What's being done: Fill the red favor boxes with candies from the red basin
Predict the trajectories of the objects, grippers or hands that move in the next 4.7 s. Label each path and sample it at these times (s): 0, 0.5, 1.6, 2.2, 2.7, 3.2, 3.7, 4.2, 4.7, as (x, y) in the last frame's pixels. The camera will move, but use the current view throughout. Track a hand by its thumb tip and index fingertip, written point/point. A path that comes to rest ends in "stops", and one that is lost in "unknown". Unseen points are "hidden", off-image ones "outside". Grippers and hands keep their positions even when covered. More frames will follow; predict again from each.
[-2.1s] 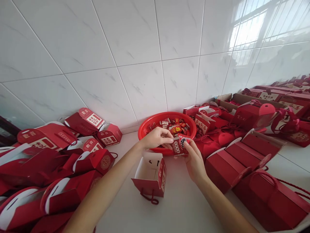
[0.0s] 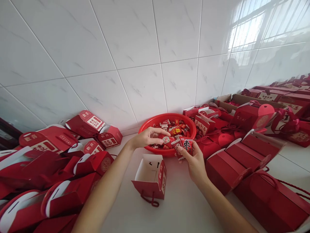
red snack packet with large black character: (187, 146) (189, 145) (189, 145) (189, 145) (189, 144) (188, 144) (187, 146) (185, 149) (181, 150)
dark red COCO candy packet: (178, 148) (180, 147) (182, 144) (185, 141) (186, 141) (185, 141) (183, 143) (183, 144) (179, 147)
red candy packet with round emblem: (166, 140) (166, 142) (174, 146) (177, 144) (179, 143) (177, 144) (176, 146) (175, 148) (171, 151)
small red wrapped candy: hidden hidden hidden hidden hidden (159, 139) (157, 135) (153, 142) (144, 160)
left hand: (165, 142)/(170, 137) (164, 142)/(170, 134) (177, 150)/(178, 140) (173, 140)/(175, 132) (156, 141)/(162, 138) (158, 143)/(160, 143) (157, 138)/(162, 136) (153, 146)/(157, 134) (149, 164)/(158, 157)
right hand: (179, 146)/(183, 143) (181, 145)/(185, 142) (180, 147)/(183, 139) (179, 146)/(183, 139) (181, 145)/(184, 139) (180, 145)/(183, 140) (179, 147)/(181, 141) (177, 149)/(180, 142) (173, 152)/(178, 145)

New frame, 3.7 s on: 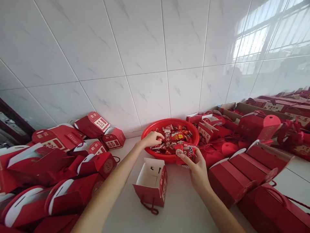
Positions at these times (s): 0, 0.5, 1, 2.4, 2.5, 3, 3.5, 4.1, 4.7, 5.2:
red snack packet with large black character: (190, 153) (188, 155) (184, 156) (175, 163) (175, 163) (174, 161) (172, 163) (172, 168) (173, 180) (173, 181)
dark red COCO candy packet: (186, 149) (184, 151) (180, 153) (167, 171) (167, 171) (165, 166) (163, 169) (155, 171) (155, 178) (155, 178)
red candy packet with round emblem: (179, 151) (176, 155) (172, 157) (160, 168) (160, 168) (157, 166) (154, 167) (139, 162) (134, 179) (145, 191)
small red wrapped candy: (160, 139) (156, 146) (147, 163) hidden hidden hidden hidden hidden (150, 202) (150, 202)
left hand: (160, 142)/(164, 141) (156, 150)/(160, 138) (152, 168)/(161, 161) (166, 165)/(166, 158) (166, 165)/(166, 157) (161, 160)/(161, 150) (160, 161)/(164, 151) (149, 166)/(146, 162) (134, 180)/(137, 184) (140, 188)/(150, 193)
right hand: (182, 153)/(184, 147) (180, 155)/(183, 148) (176, 158)/(180, 150) (169, 170)/(171, 161) (169, 171)/(171, 161) (170, 168)/(170, 157) (168, 171)/(168, 160) (167, 174)/(168, 163) (167, 186)/(169, 176) (166, 189)/(169, 175)

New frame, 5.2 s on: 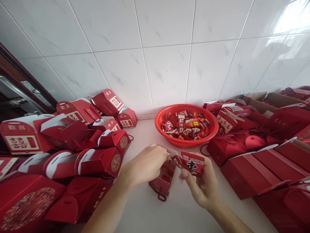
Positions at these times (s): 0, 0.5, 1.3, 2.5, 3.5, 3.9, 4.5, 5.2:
red snack packet with large black character: (193, 165) (194, 160) (193, 159) (189, 167) (190, 162) (187, 156) (176, 152) (180, 155)
dark red COCO candy packet: (177, 160) (179, 157) (178, 157) hidden (167, 170) (160, 173) stops
left hand: (157, 165)/(166, 172) (165, 173)/(173, 168) (176, 159)/(181, 155) unknown
right hand: (184, 171)/(189, 159) (186, 163)/(189, 157) (181, 162)/(189, 156) (183, 167)/(186, 158) (183, 164)/(186, 158) (190, 157)/(182, 144) (180, 167)/(178, 149) (183, 162)/(181, 169)

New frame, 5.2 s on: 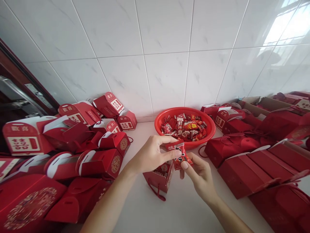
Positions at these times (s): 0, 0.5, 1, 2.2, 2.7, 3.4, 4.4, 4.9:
red favor box with cord handles: (159, 177) (159, 177) (159, 177) (161, 165) (162, 166) (161, 159) (162, 162) (164, 161)
red snack packet with large black character: (179, 155) (178, 153) (180, 151) (165, 138) (165, 151) (158, 149) (163, 159) (162, 161)
left hand: (183, 152)/(182, 142) (186, 158)/(186, 149) (187, 157)/(186, 150) (171, 137)/(174, 131) (171, 150)/(172, 149) (165, 147)/(164, 148) (159, 157)/(169, 166) (159, 165)/(166, 171)
right hand: (181, 161)/(180, 168) (182, 159)/(179, 164) (184, 157)/(181, 161) (176, 164)/(176, 166) (175, 161)/(177, 165) (174, 166)/(174, 165) stops

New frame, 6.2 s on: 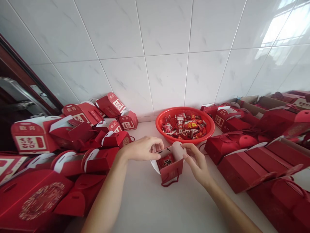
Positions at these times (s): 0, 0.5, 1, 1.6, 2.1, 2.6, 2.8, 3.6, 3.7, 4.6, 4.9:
red favor box with cord handles: (169, 166) (168, 165) (168, 165) (168, 165) (167, 167) (166, 168) (166, 168) (163, 159) stops
left hand: (159, 156)/(161, 153) (162, 158)/(161, 161) (169, 155)/(159, 159) (160, 164)/(165, 153) (163, 165)/(163, 151) (169, 159)/(163, 155) (168, 158)/(163, 154) (164, 152)/(158, 151) (164, 153)/(158, 151) (161, 153)/(164, 150) (159, 152)/(161, 149)
right hand: (184, 153)/(181, 148) (175, 157)/(177, 146) (175, 156)/(177, 145) (176, 157)/(177, 145) (172, 163)/(169, 160) (173, 162)/(169, 159) (177, 156)/(175, 152) (176, 152)/(179, 162) (175, 154)/(181, 164) (172, 159)/(170, 157) (176, 155)/(173, 155)

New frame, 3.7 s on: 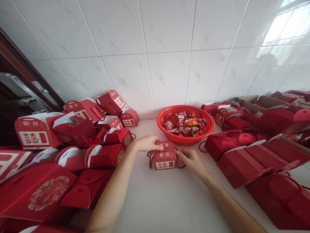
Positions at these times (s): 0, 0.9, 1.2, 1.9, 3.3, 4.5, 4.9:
red favor box with cord handles: (165, 156) (164, 157) (164, 157) (164, 157) (165, 158) (171, 157) (173, 157)
left hand: (165, 149)/(159, 148) (162, 150)/(165, 146) (160, 148)/(163, 145) (160, 153)/(161, 151) (163, 144)/(165, 135) (169, 141)/(165, 125) (167, 148)/(166, 147)
right hand: (176, 150)/(181, 160) (173, 155)/(171, 153) (177, 151)/(175, 151) (175, 155)/(172, 148) (173, 149)/(170, 148) (166, 130)/(174, 136) (167, 133)/(173, 138)

